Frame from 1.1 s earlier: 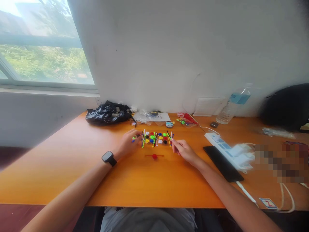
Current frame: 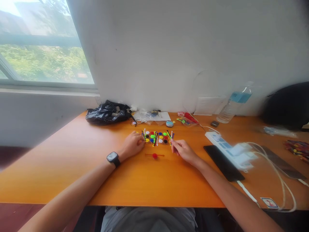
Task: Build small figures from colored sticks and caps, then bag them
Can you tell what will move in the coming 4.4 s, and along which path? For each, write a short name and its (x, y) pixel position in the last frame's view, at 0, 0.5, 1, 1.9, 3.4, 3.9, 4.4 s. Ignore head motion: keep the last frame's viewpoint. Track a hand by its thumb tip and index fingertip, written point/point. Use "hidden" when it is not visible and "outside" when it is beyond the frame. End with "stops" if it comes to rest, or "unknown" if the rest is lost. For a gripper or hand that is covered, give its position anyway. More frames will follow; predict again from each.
red cap-and-stick spinner: (155, 156) (155, 156) (155, 156) (155, 155) (158, 150) stops
black stick: (143, 136) (143, 135) (144, 132) (160, 149) (162, 144) (158, 150) (158, 151)
black cap: hidden hidden hidden hidden (145, 137) (154, 148) (154, 150)
left hand: (144, 141)/(144, 145) (143, 141)/(143, 145) (142, 139)/(142, 143) (155, 157)/(156, 158) (148, 140)/(149, 134) (159, 152)/(157, 147) (159, 154)/(160, 150)
right hand: (170, 139)/(174, 153) (170, 140)/(173, 153) (171, 140)/(173, 153) (160, 155)/(160, 153) (163, 148)/(162, 149) (162, 151)/(160, 151) (162, 153)/(160, 153)

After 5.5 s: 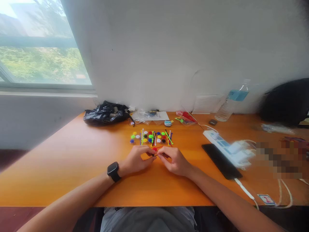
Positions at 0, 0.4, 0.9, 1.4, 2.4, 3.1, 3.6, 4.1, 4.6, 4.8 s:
black stick: (155, 156) (152, 155) (156, 157) (151, 148) (149, 143) (148, 146) (151, 150) (151, 147) (151, 149) (148, 146)
black cap: (152, 155) (154, 153) (155, 152) (150, 144) (148, 143) (148, 145) (150, 147) (150, 144) (149, 144) (147, 143)
left hand: (155, 157)/(156, 155) (154, 151)/(158, 153) (155, 154)/(155, 150) (150, 145)/(149, 144) (148, 143)/(147, 142) (148, 144)/(148, 144) (151, 147)/(149, 147) (150, 145)/(149, 144) (149, 144)/(148, 144) (147, 143)/(146, 142)
right hand: (160, 156)/(158, 157) (161, 152)/(159, 153) (167, 149)/(163, 137) (171, 143)/(175, 160) (165, 145)/(167, 156) (157, 153)/(156, 153) (158, 153)/(154, 144) (172, 141)/(175, 159) stops

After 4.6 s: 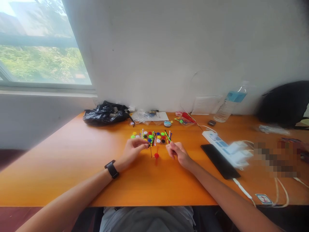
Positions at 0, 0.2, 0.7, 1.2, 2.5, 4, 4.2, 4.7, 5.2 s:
red cap-and-stick spinner: (156, 155) (156, 155) (156, 155) (156, 155) (156, 155) (157, 152) (157, 151) stops
black stick: (151, 149) (148, 147) (146, 140) (147, 142) (146, 151) (152, 158) (152, 157) (152, 151) (152, 151)
black cap: (149, 144) (147, 143) (145, 139) (145, 141) (146, 146) (152, 154) (151, 154) (154, 153) (154, 153)
left hand: (149, 145)/(148, 145) (147, 143)/(146, 142) (144, 141)/(146, 135) (147, 145)/(148, 138) (150, 148)/(152, 138) (154, 154)/(154, 150) (149, 155)/(154, 149) (153, 156)/(155, 150) (147, 144)/(149, 142)
right hand: (170, 142)/(175, 160) (171, 141)/(174, 159) (168, 141)/(170, 157) (161, 147)/(163, 151) (161, 150)/(162, 152) (158, 155)/(160, 157) (158, 153)/(161, 154) (158, 152)/(159, 151) (156, 158)/(153, 148)

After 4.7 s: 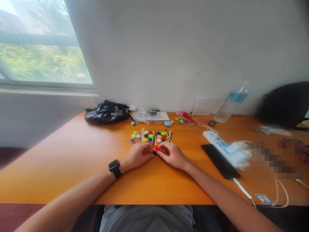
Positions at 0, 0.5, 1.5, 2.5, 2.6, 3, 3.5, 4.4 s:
red cap-and-stick spinner: (156, 148) (157, 148) (158, 153) stops
black stick: (153, 151) (152, 150) (154, 156) stops
black cap: (154, 153) (155, 153) (157, 156) stops
white stick: (143, 134) (143, 134) (143, 134) (143, 134) (143, 134) (143, 134) (143, 132) (155, 151)
left hand: (153, 155)/(155, 149) (147, 144)/(149, 141) (139, 139)/(141, 137) (133, 129)/(135, 131) (137, 128)/(139, 128) (143, 132)/(143, 134) (143, 129)/(143, 130) (157, 150)/(152, 155)
right hand: (158, 151)/(159, 151) (157, 157)/(154, 147) (157, 159)/(155, 157) (158, 157)/(156, 151) (158, 157)/(156, 151) (159, 156)/(157, 150) (160, 154)/(158, 149) (162, 152)/(158, 140)

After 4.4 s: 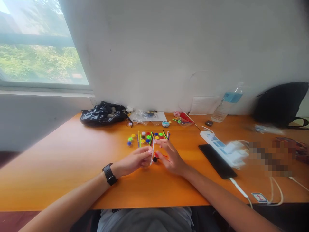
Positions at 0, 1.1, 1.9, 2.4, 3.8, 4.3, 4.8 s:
white stick: (153, 152) (157, 140) (155, 151) (154, 151) (153, 153) (150, 145) (150, 147)
white cap: hidden (145, 146) (150, 149) (150, 151) (152, 151) (148, 145) (147, 143)
left hand: (155, 151)/(150, 157) (152, 147)/(149, 144) (155, 152)/(155, 149) (152, 152)/(153, 151) (153, 151)/(153, 149) (150, 144)/(149, 144) (149, 143)/(148, 143)
right hand: (160, 153)/(155, 141) (163, 144)/(160, 145) (158, 151)/(156, 151) (158, 152)/(155, 153) (161, 151)/(164, 134) (165, 147)/(170, 160) (164, 145)/(169, 159)

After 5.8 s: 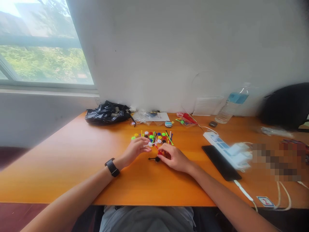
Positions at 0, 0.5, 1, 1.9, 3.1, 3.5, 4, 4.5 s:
white stick: (152, 146) (155, 156) (151, 154) (153, 154) stops
white cap: (150, 144) (156, 154) (153, 153) stops
left hand: (148, 142)/(149, 142) (151, 150)/(151, 149) (156, 156)/(153, 155) (152, 157)/(153, 158) (155, 159)/(150, 153) (155, 160)/(153, 155) (154, 158)/(154, 156) (154, 156)/(154, 154)

